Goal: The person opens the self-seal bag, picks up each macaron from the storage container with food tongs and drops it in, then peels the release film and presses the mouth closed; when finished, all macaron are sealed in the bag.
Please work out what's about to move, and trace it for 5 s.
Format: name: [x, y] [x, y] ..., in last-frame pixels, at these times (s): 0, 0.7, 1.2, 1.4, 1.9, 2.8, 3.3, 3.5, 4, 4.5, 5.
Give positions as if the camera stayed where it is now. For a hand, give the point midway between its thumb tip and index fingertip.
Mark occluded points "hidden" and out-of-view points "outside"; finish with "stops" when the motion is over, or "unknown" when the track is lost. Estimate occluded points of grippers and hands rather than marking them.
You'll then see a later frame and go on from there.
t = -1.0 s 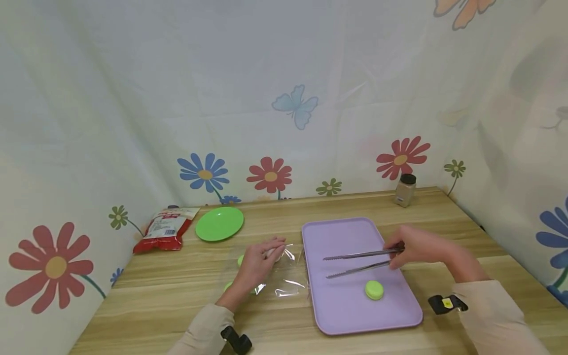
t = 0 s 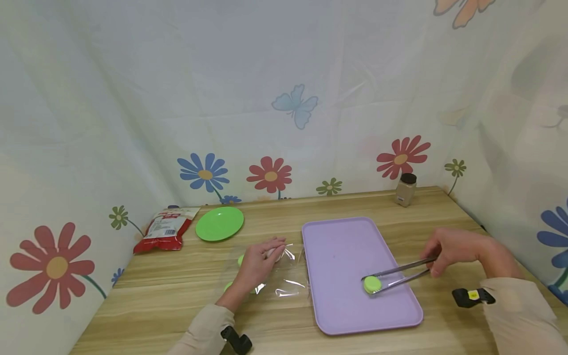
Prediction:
metal food tongs: [410, 271] [388, 257] [355, 257] [349, 259] [334, 257] [318, 260] [315, 264] [315, 265] [324, 263] [347, 258] [378, 238]
green macaron: [372, 285] [347, 261] [314, 257] [307, 260] [292, 259] [277, 266] [272, 273] [272, 275] stops
right hand: [417, 268] [393, 259] [359, 260] [353, 261] [336, 260] [319, 266] [316, 270] [318, 272] [327, 266] [348, 258] [375, 247]

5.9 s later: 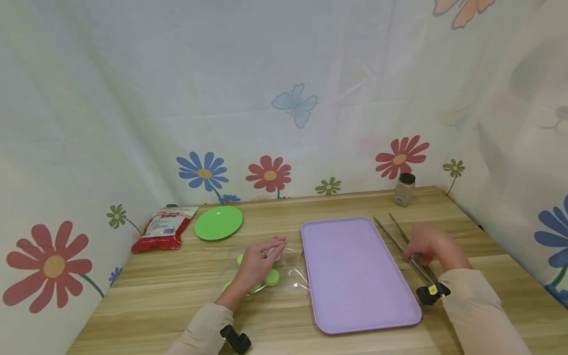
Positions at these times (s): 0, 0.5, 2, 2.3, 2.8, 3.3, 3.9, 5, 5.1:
green macaron: [272, 278] [272, 278] [272, 278] [269, 278] [269, 279] [270, 280] [291, 287] [285, 280] [285, 279]
clear self-seal plastic bag: [268, 273] [268, 273] [266, 272] [265, 271] [260, 273] [264, 273] [277, 304] [276, 299] [276, 298]
left hand: [281, 243] [281, 243] [278, 239] [275, 236] [271, 225] [276, 248] [254, 273] [249, 256] [248, 256]
right hand: [402, 253] [399, 253] [286, 280] [274, 284] [276, 286] [278, 298] [305, 272] [300, 253] [301, 253]

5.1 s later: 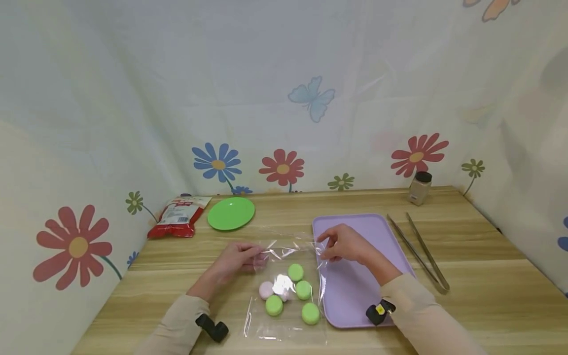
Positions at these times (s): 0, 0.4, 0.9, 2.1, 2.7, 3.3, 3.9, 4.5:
thin clear release film strip: hidden hidden hidden hidden hidden hidden [274, 230] [316, 226]
right hand: [312, 248] [308, 226] [258, 231] unknown

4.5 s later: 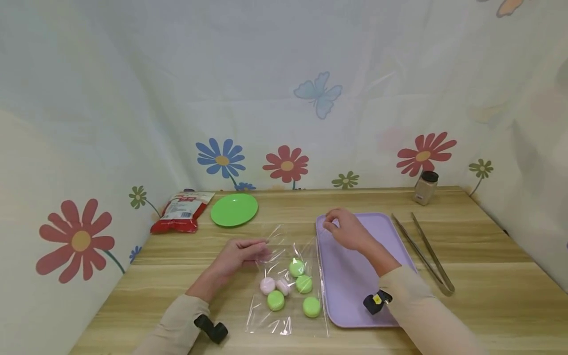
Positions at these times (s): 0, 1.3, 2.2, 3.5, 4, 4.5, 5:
thin clear release film strip: [319, 225] [377, 210] [366, 243] hidden hidden hidden hidden
right hand: [318, 223] [382, 198] [362, 239] [316, 233] [311, 240] [311, 237] [310, 231]

